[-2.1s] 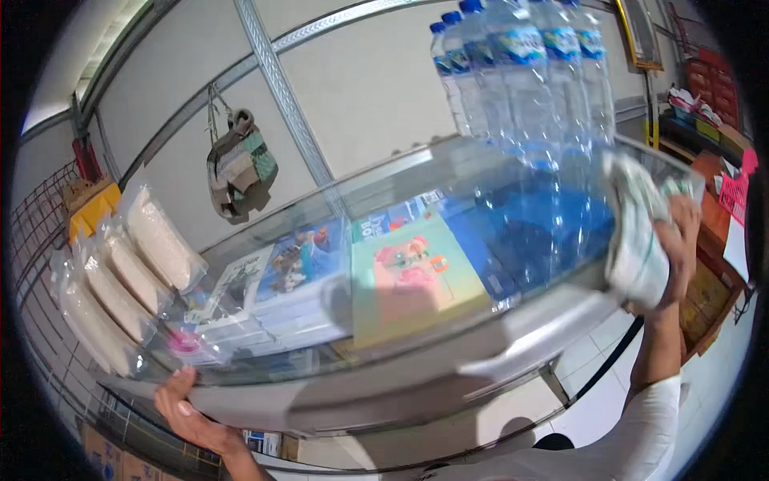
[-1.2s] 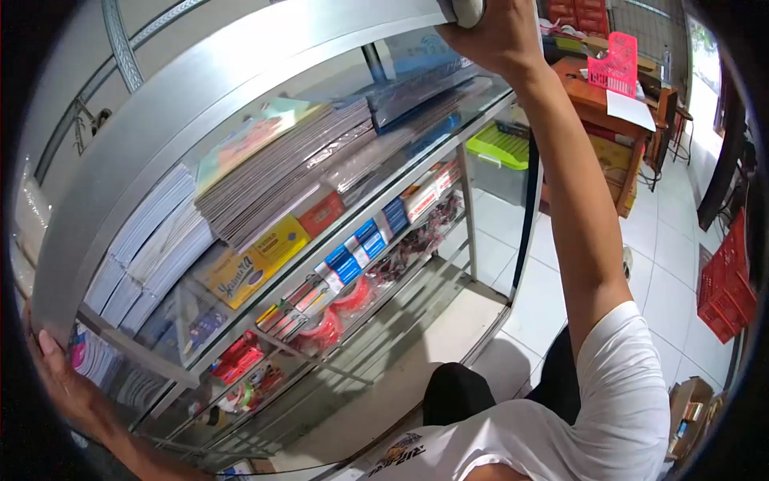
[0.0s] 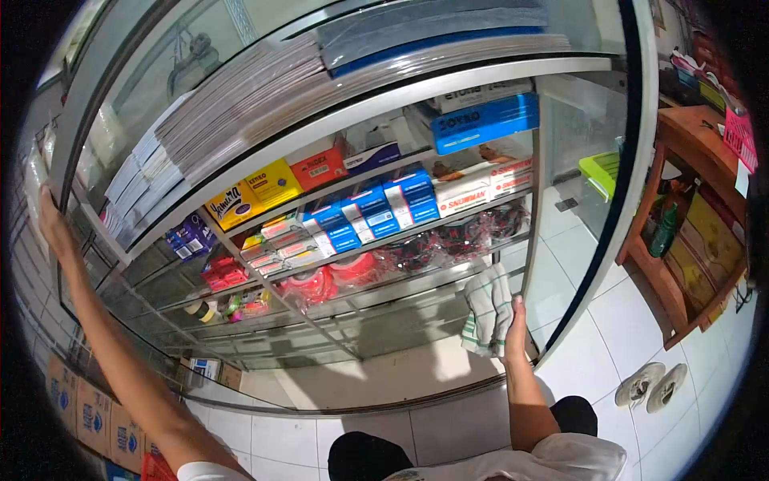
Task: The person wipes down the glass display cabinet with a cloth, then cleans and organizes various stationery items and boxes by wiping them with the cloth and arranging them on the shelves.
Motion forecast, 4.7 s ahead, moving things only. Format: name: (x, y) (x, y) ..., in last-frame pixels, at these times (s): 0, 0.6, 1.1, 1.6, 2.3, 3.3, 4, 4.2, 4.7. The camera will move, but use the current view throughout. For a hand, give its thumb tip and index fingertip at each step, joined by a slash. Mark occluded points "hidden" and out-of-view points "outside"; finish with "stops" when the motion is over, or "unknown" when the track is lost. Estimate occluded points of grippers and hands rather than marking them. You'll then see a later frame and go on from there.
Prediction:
white cloth with green stripes: (487, 310) (522, 315) (515, 325) hidden hidden (448, 381) (448, 361) (448, 367) (447, 378)
blue and white Joyko price labeller box: (484, 123) (503, 116) (508, 168) (515, 299) (504, 375) (515, 382) stops
grey and blue Etona staples box: (481, 94) (483, 90) (471, 112) (522, 349) (496, 343) (504, 343) stops
small navy and white box: (371, 153) (371, 153) (371, 153) (371, 153) (371, 153) (371, 153) (442, 193) (515, 314) (520, 354)
left hand: (48, 204)/(48, 190) (481, 158)/(464, 117) (467, 200)/(456, 134) (478, 405)/(487, 403) (485, 384)/(490, 368) (435, 207)/(420, 181) (443, 236)/(442, 219) (501, 357)/(507, 353) (519, 371)/(521, 368)
right hand: (515, 300)/(495, 295) (547, 309)/(526, 297) (541, 319)/(522, 307) (563, 334)/(533, 314) (519, 371)/(510, 356) (458, 371)/(446, 373) (465, 358)/(450, 360) (477, 344)/(462, 346) (465, 366)/(452, 368)

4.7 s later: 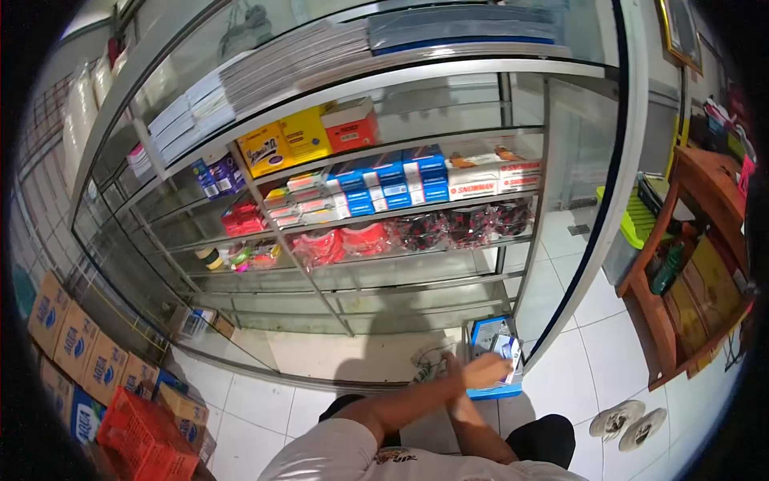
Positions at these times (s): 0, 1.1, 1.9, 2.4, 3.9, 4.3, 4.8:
white cloth with green stripes: (430, 364) (423, 357) (440, 378) (426, 370) (429, 349) (427, 379) (438, 413)
small navy and white box: (505, 354) (498, 370) stops
small red and white box: (350, 127) (357, 124) (485, 287) (510, 350) stops
yellow Kenko box: (305, 133) (305, 133) (305, 133) (305, 133) (351, 123) (461, 299) (447, 342)
left hand: (500, 371)/(503, 369) (375, 130)/(321, 117) (488, 317)/(465, 284) (497, 370)/(497, 341) (348, 126)/(315, 117) (437, 306)/(420, 289) (458, 354)/(438, 346)
right hand: (449, 356)/(437, 355) (434, 343)/(423, 341) (467, 333)/(456, 326) (449, 331)/(434, 328) (437, 347)/(432, 349) (426, 363)/(426, 365) (414, 391)/(415, 382)

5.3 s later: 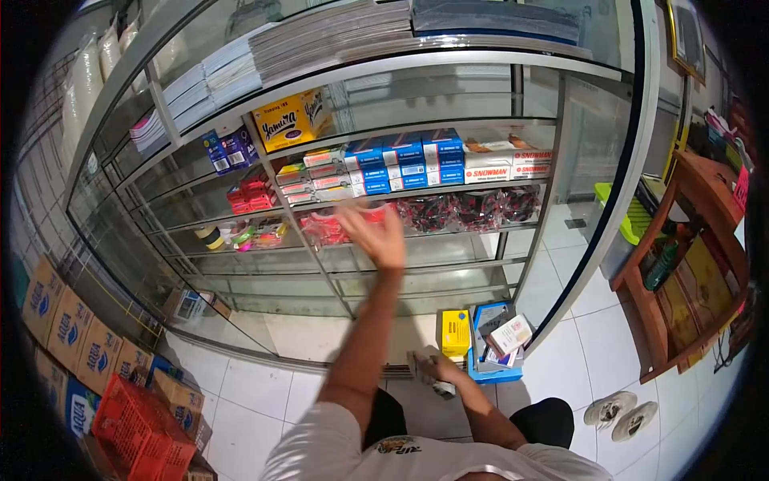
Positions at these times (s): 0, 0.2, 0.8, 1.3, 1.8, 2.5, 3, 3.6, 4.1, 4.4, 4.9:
white cloth with green stripes: (430, 370) (428, 368) (421, 366) (427, 386) (435, 390) (419, 366) (412, 374) (426, 383) (429, 354) (512, 315) (514, 357)
yellow Yamura box of tape rolls: (290, 120) (290, 119) (380, 249) (454, 313) (419, 321) (425, 327) stops
bunch of blue and purple boxes: (231, 149) (231, 149) (231, 149) (231, 149) (231, 149) (231, 146) (212, 175) (289, 342) (299, 342) stops
left hand: (385, 210)/(349, 201) (308, 117)/(285, 107) (363, 244)/(356, 251) (441, 321)/(436, 324) (433, 335)/(432, 329) (253, 152)/(212, 159) (213, 196)/(187, 203) (278, 359)/(265, 359) (308, 358)/(291, 355) (331, 323)/(318, 309) (497, 327)/(492, 331)
right hand: (420, 367)/(426, 357) (419, 363)/(428, 353) (411, 359)/(419, 352) (408, 381)/(411, 372) (404, 371)/(408, 366) (415, 370)/(418, 362) (408, 373)/(414, 366) (415, 382)/(424, 383) (435, 364)/(439, 358) (506, 326)/(514, 319) (510, 339)/(522, 345)

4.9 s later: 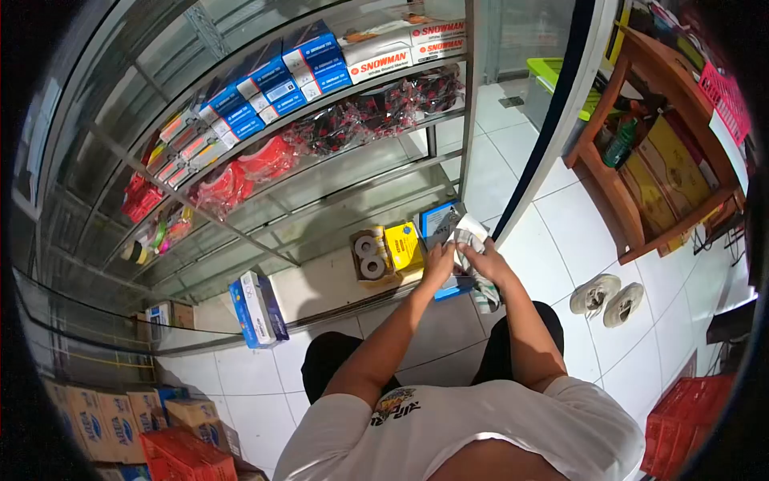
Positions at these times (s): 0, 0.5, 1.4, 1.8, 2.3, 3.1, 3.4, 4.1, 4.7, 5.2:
white cloth with green stripes: (477, 267) (475, 269) (457, 248) (458, 253) (465, 258) (471, 269) (459, 271) (459, 252) (485, 284) (390, 275)
blue and white Joyko price labeller box: (452, 285) (452, 285) (452, 285) (452, 285) (452, 285) (452, 285) (452, 285) (452, 285) (454, 250) (429, 227)
grey and blue Etona staples box: (440, 225) (440, 225) (440, 225) (440, 225) (445, 241) (448, 255) (429, 255) (391, 252) (380, 242) (380, 242)
small red and white box: (466, 234) (449, 242) (325, 270) stops
left hand: (448, 238)/(444, 242) (446, 255)/(451, 254) (314, 275)/(314, 277) (365, 249)/(363, 250) (430, 259)/(430, 271) (435, 282)/(434, 272) (415, 282)/(413, 270) (390, 263)/(379, 266) (455, 279)/(452, 279) (376, 282)/(375, 272)
right hand: (466, 248)/(483, 249) (461, 248)/(465, 241) (453, 257)/(474, 251) (454, 263)/(476, 255) (461, 269)/(481, 264) (455, 260)/(462, 261) (445, 255)/(445, 252) (463, 264)/(473, 256) (482, 273)/(493, 272) (402, 298)/(389, 269)

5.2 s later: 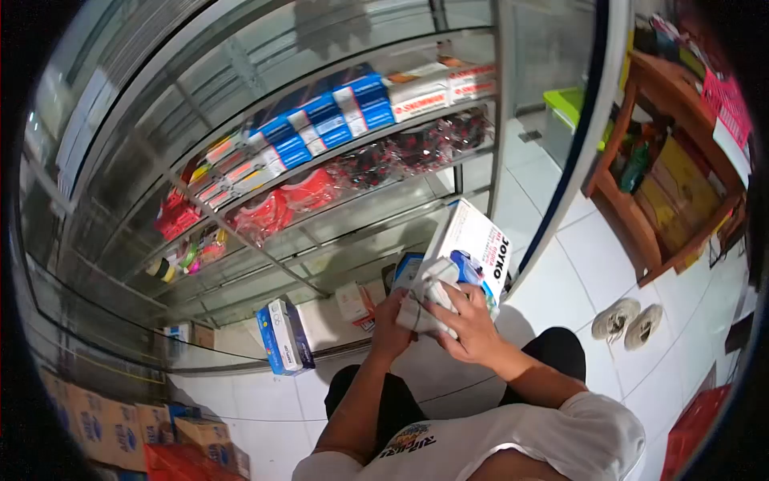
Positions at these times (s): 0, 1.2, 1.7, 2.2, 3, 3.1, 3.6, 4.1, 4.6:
white cloth with green stripes: (430, 301) (406, 176) (440, 204) (518, 286) (392, 299) (432, 243) (445, 313) (450, 349) (452, 304)
blue and white Joyko price labeller box: (469, 255) (425, 294) (417, 290) (387, 226) (437, 279) (428, 308) (433, 283) (375, 269) (383, 94)
left hand: (417, 308)/(414, 300) (337, 314)/(358, 304) (326, 334)/(342, 319) (333, 336)/(351, 308) (371, 320)/(370, 304) (372, 331)/(376, 314) (337, 315)/(356, 299) (321, 343)/(325, 325) (271, 195)/(302, 165)
right hand: (441, 323)/(430, 295) (433, 184)/(410, 186) (461, 266)/(429, 255) (528, 306)/(540, 255) (408, 314)/(393, 286) (434, 276)/(430, 238) (485, 264)/(457, 254) (405, 319)/(398, 323) (454, 280)/(429, 286)

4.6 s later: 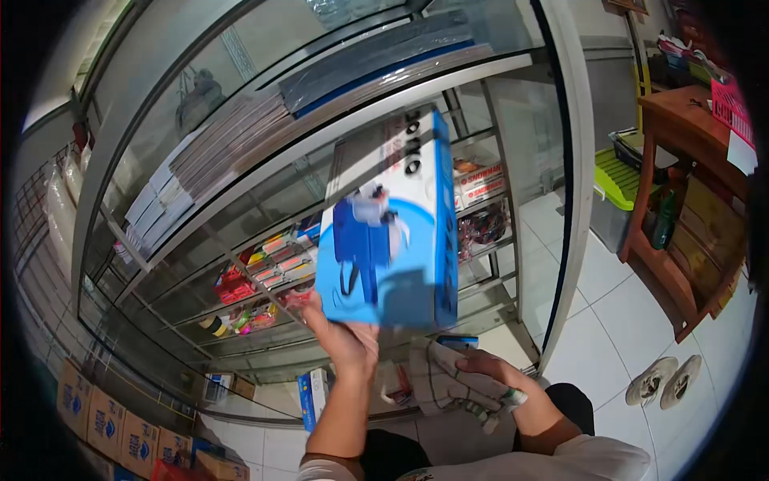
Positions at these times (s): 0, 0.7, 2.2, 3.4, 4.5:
white cloth with green stripes: (457, 382) (467, 373) (459, 352) (480, 319) (451, 361)
blue and white Joyko price labeller box: (387, 222) (429, 137) (449, 135) stops
grey and blue Etona staples box: (457, 342) (457, 342) (453, 368) (475, 374) (367, 219)
left hand: (309, 293)/(332, 273) (393, 156)/(370, 174) (440, 380)/(428, 384) (447, 375)/(451, 359) (322, 244)/(333, 230)
right hand: (458, 363)/(440, 367) (474, 358)/(454, 350) (459, 355)/(465, 344) (487, 328)/(488, 321) (469, 366)/(460, 343)

